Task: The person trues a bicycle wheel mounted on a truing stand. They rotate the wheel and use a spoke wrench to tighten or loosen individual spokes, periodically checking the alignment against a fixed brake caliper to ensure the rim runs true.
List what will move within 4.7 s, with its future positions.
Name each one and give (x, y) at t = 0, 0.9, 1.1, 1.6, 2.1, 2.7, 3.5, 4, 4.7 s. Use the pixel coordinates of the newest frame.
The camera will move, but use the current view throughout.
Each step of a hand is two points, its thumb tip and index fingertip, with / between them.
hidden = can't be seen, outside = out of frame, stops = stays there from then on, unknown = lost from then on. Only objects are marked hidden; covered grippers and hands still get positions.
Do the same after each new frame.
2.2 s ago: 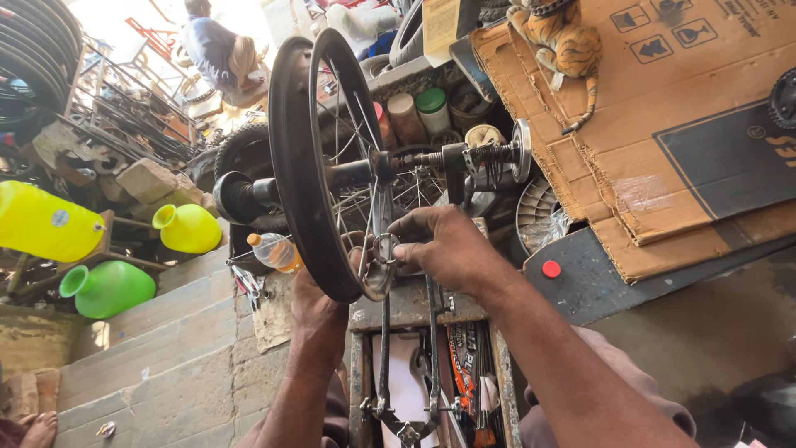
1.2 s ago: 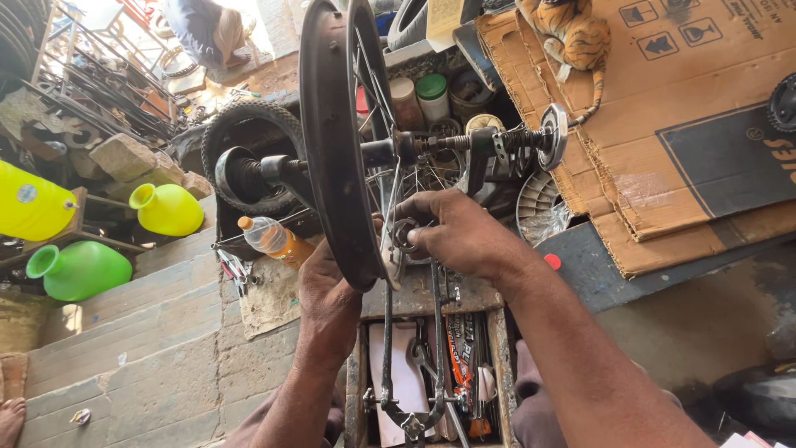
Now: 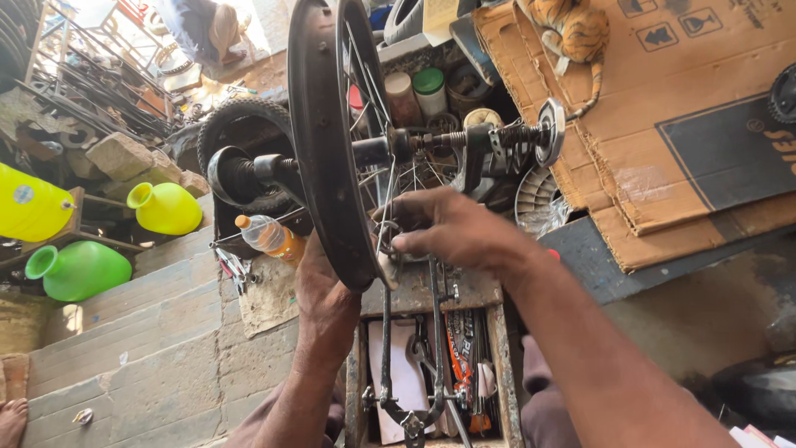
small round metal spoke wrench: (388, 236) (388, 230) (405, 207) (393, 232) (384, 234) (392, 234) (398, 223) (390, 231) (383, 232)
left hand: (367, 261)/(361, 234) (367, 249)/(369, 233) (366, 246)/(366, 218) (340, 265)/(348, 256) (358, 248)/(357, 224) (377, 245)/(379, 236) (381, 234)/(377, 241) (376, 233)/(380, 242) (370, 235)/(369, 229)
right hand: (387, 244)/(373, 223) (387, 239)/(373, 221) (408, 216)/(407, 197) (399, 235)/(397, 217) (380, 230)/(377, 220) (399, 250)/(400, 234) (402, 216)/(398, 196) (395, 243)/(390, 212) (387, 244)/(390, 217)

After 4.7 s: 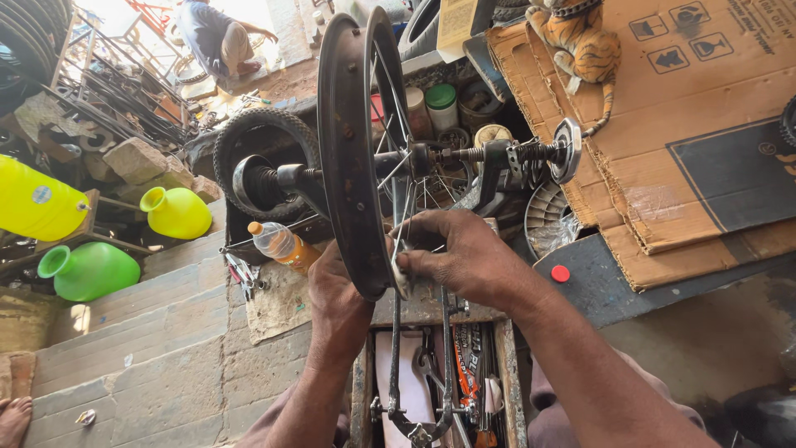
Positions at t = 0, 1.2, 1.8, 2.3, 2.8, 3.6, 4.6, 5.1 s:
black spoked bicycle wheel: (363, 156) (362, 154) (403, 147) (416, 138) (418, 134) (417, 140) (413, 142) (411, 144)
left hand: (388, 252)/(385, 246) (385, 255)/(381, 230) (389, 236)/(397, 219) (402, 239)/(387, 255) (383, 231)/(385, 238) (393, 220)/(399, 211) (376, 213)/(385, 207) (379, 214)/(403, 218)
right hand: (403, 261)/(405, 234) (400, 246)/(402, 221) (416, 241)/(410, 221) (420, 256)/(414, 240) (419, 246)/(421, 236) (420, 233)/(413, 218) (418, 245)/(411, 242) (419, 244)/(421, 234)

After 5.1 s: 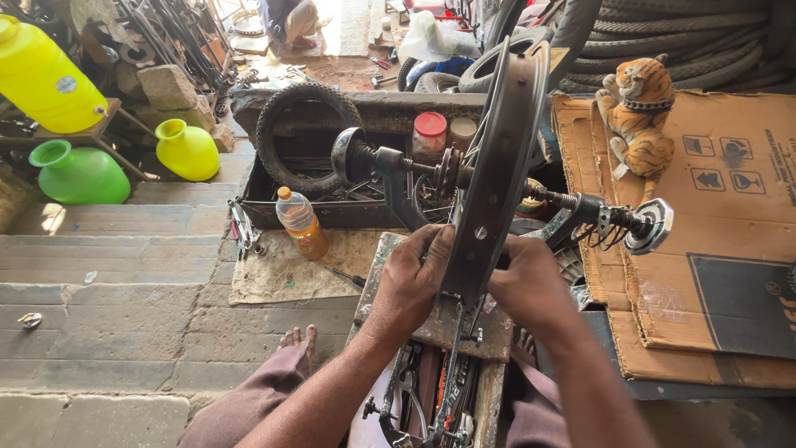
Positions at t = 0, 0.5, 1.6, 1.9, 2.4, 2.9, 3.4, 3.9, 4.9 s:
black spoked bicycle wheel: (495, 177) (470, 179) (436, 170) (465, 176) (496, 172) (496, 175) (495, 174) stops
left hand: (449, 229)/(458, 240) (444, 243)/(455, 237) (432, 256)/(422, 274) (451, 244)/(452, 246) (456, 241)/(455, 245) (466, 238)/(463, 249) (456, 247)/(456, 249) (448, 230)/(452, 231) (460, 232)/(456, 250)
right hand: (465, 269)/(466, 261) (460, 273)/(449, 250) (451, 282)/(449, 256) (453, 263)/(453, 248) (467, 286)/(453, 269) (460, 270)/(456, 264) (462, 272)/(459, 266) (471, 264)/(470, 271) (482, 276)/(471, 254)

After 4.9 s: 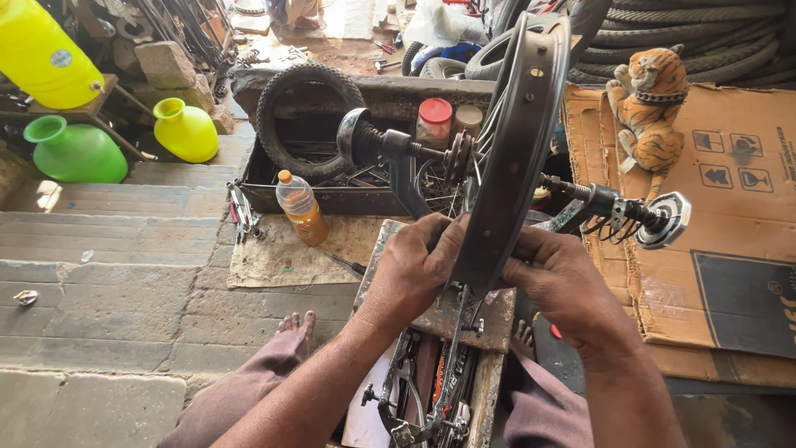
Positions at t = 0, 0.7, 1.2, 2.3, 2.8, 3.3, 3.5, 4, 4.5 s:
black spoked bicycle wheel: (510, 156) (507, 156) (516, 154) (508, 165) (479, 211) (485, 222) (488, 221) (469, 170) (454, 165)
left hand: (466, 219)/(460, 238) (466, 223)/(460, 226) (464, 222)/(467, 229) (467, 236)/(456, 222) (475, 221)/(472, 223) (478, 228)/(474, 231) (468, 235)/(466, 222) (458, 263)/(447, 245) (454, 252)/(443, 248)
right hand: (486, 265)/(476, 243) (471, 260)/(468, 240) (484, 266)/(488, 242) (497, 272)/(491, 235) unknown

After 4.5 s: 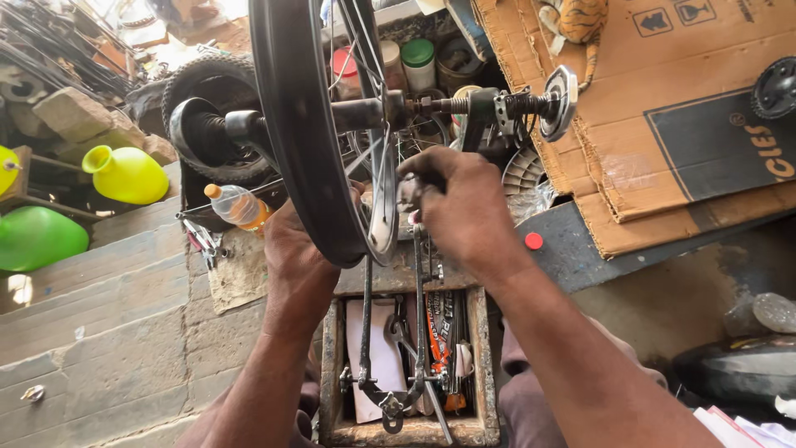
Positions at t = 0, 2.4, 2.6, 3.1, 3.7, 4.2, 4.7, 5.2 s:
black spoked bicycle wheel: (326, 118) (399, 156) (388, 104) (322, 104) (347, 104) (376, 93) (385, 90) (392, 83)
small round metal spoke wrench: (408, 190) hidden hidden (367, 206) hidden hidden hidden hidden
left hand: (361, 210)/(355, 208) (376, 193)/(365, 162) (370, 208)/(349, 160) (343, 229)/(356, 213) (366, 201)/(377, 196) (346, 175)/(357, 184) (364, 183)/(374, 181) (362, 180)/(384, 184)

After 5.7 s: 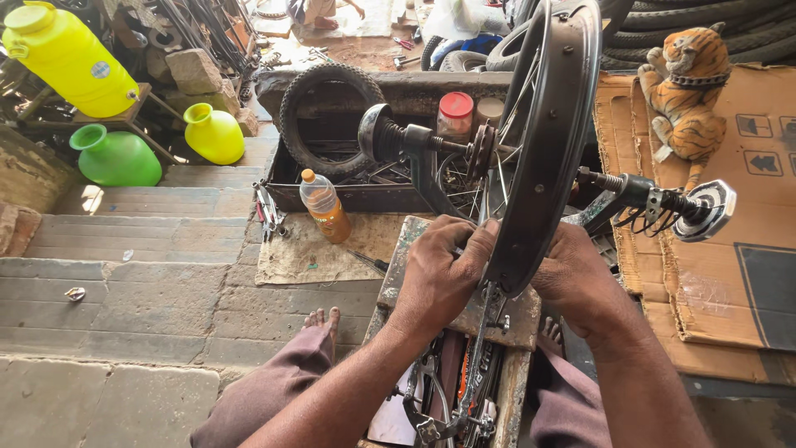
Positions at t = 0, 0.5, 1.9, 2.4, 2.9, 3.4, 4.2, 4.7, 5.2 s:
black spoked bicycle wheel: (541, 149) (543, 147) (495, 158) (504, 159) (504, 160) (512, 158) (509, 157) (518, 160) (488, 154)
left hand: (495, 222)/(486, 246) (495, 224)/(485, 218) (484, 248)/(482, 231) (481, 234)/(468, 209) (475, 233)/(473, 228) (489, 241)/(484, 230) (482, 235)/(483, 229) (482, 233)/(483, 219) (478, 247)/(475, 242)
right hand: (496, 243)/(490, 247) (508, 267)/(503, 253) (510, 249)/(511, 241) (478, 240)/(483, 218) (496, 261)/(486, 244) (489, 269)/(481, 243) (505, 237)/(503, 225) (491, 271)/(481, 242) (487, 253)/(479, 244)

